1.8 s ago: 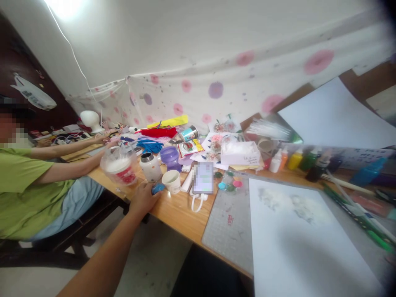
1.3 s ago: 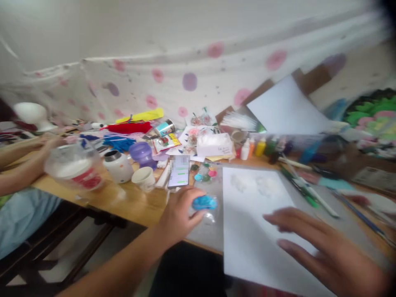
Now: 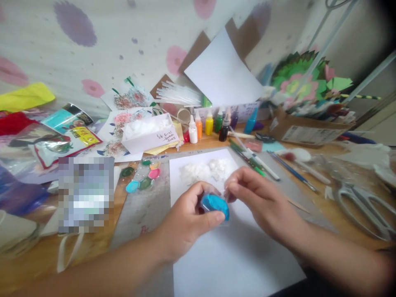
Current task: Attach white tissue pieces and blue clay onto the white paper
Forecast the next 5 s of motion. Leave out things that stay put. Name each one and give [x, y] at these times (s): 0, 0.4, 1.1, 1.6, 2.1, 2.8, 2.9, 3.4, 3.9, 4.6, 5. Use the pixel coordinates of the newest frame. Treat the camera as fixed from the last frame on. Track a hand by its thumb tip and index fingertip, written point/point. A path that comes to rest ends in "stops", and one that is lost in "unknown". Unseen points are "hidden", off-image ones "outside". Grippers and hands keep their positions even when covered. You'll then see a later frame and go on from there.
blue clay lump in clear wrapper: [215, 206] [218, 204] [211, 197] [213, 195] [220, 206] [214, 207] [212, 205] [210, 205] [203, 198] [207, 203] [203, 199]
left hand: [225, 213]/[216, 202] [225, 209]/[219, 200] [217, 204]/[206, 194] [213, 198]/[207, 191] [224, 208]/[219, 201] [230, 217]/[223, 209] [228, 213]/[220, 207] [227, 215]/[217, 209] [217, 201]/[209, 199] [226, 210]/[219, 200] [219, 204]/[214, 202]
right hand: [229, 184]/[232, 195] [243, 198]/[232, 189] [223, 203]/[232, 208] [221, 210]/[226, 205] [228, 221]/[216, 198] [231, 214]/[221, 217] [228, 217]/[219, 212] [225, 215]/[217, 213] [237, 197]/[236, 194] [228, 209]/[221, 212] [247, 205]/[243, 212]

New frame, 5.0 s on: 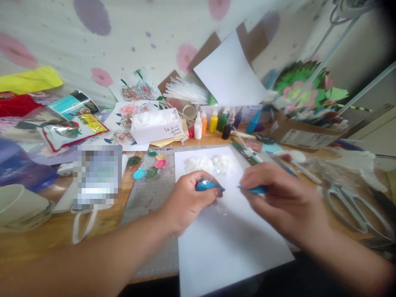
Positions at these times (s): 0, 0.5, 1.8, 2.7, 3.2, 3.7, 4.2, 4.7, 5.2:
blue clay lump in clear wrapper: [209, 186] [210, 185] [216, 292] outside outside outside stops
small blue clay piece: [255, 190] [240, 197] [249, 238] outside [274, 280] [287, 246] [312, 266] [280, 285] [254, 279]
left hand: [224, 190]/[219, 189] [221, 183]/[217, 180] outside/[230, 261] outside outside outside [251, 235]/[261, 237] [269, 268]/[245, 246] [245, 267]/[243, 244]
right hand: [250, 189]/[248, 193] [242, 198]/[217, 179] [222, 269]/[217, 223] outside unknown

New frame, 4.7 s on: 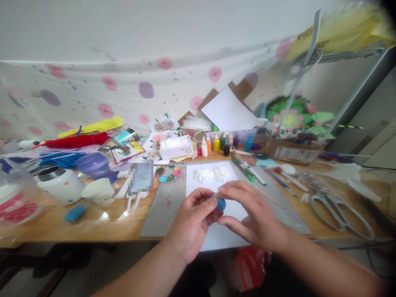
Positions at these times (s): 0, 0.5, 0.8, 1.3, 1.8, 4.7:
small blue clay piece: [220, 204] [211, 203] [215, 203] hidden hidden [197, 221]
left hand: [218, 200]/[213, 198] [207, 196]/[212, 197] [215, 197]/[217, 198] [187, 183]/[218, 177] [189, 189]/[214, 180] [190, 186]/[215, 183]
right hand: [220, 221]/[218, 191] [218, 208]/[213, 202] [215, 213]/[210, 195] [203, 236]/[187, 211] [191, 271]/[179, 215] [197, 233]/[189, 205]

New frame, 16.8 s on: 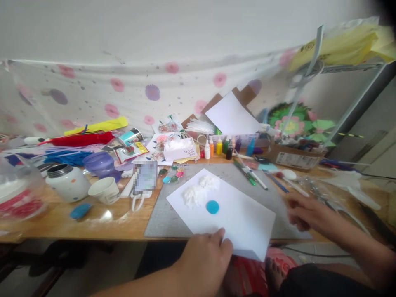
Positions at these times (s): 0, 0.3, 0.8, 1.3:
white paper sheet with tissue pieces: [221, 213] [222, 211] [218, 206] [214, 205]
wooden sculpting stick: [286, 203] [277, 213] [266, 196] [246, 182]
left hand: [220, 255]/[223, 251] [227, 250]/[229, 247] [228, 234]/[228, 236] [232, 248]/[228, 241]
right hand: [285, 214]/[292, 219] [278, 221]/[280, 226] [263, 195]/[259, 200] [243, 182]/[249, 188]

